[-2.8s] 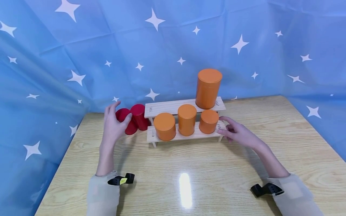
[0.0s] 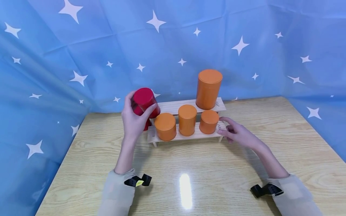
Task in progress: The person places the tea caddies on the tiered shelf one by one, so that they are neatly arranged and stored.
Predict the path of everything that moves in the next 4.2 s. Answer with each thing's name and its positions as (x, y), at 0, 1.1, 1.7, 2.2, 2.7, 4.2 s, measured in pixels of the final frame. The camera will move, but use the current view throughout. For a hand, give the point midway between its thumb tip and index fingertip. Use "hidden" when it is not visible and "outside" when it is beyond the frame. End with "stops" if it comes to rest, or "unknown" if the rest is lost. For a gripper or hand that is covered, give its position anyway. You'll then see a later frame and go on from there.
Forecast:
red cylindrical tea caddy: (147, 103) (170, 95) (180, 93) stops
left hand: (151, 98) (176, 87) (186, 86) (187, 86) (177, 87) (144, 105)

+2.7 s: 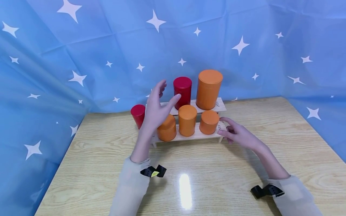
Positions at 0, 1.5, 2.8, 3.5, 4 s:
red cylindrical tea caddy: (140, 117) (140, 117) (134, 112) (136, 101) (144, 101)
left hand: (177, 88) (144, 106) (138, 106) (139, 95) (149, 94)

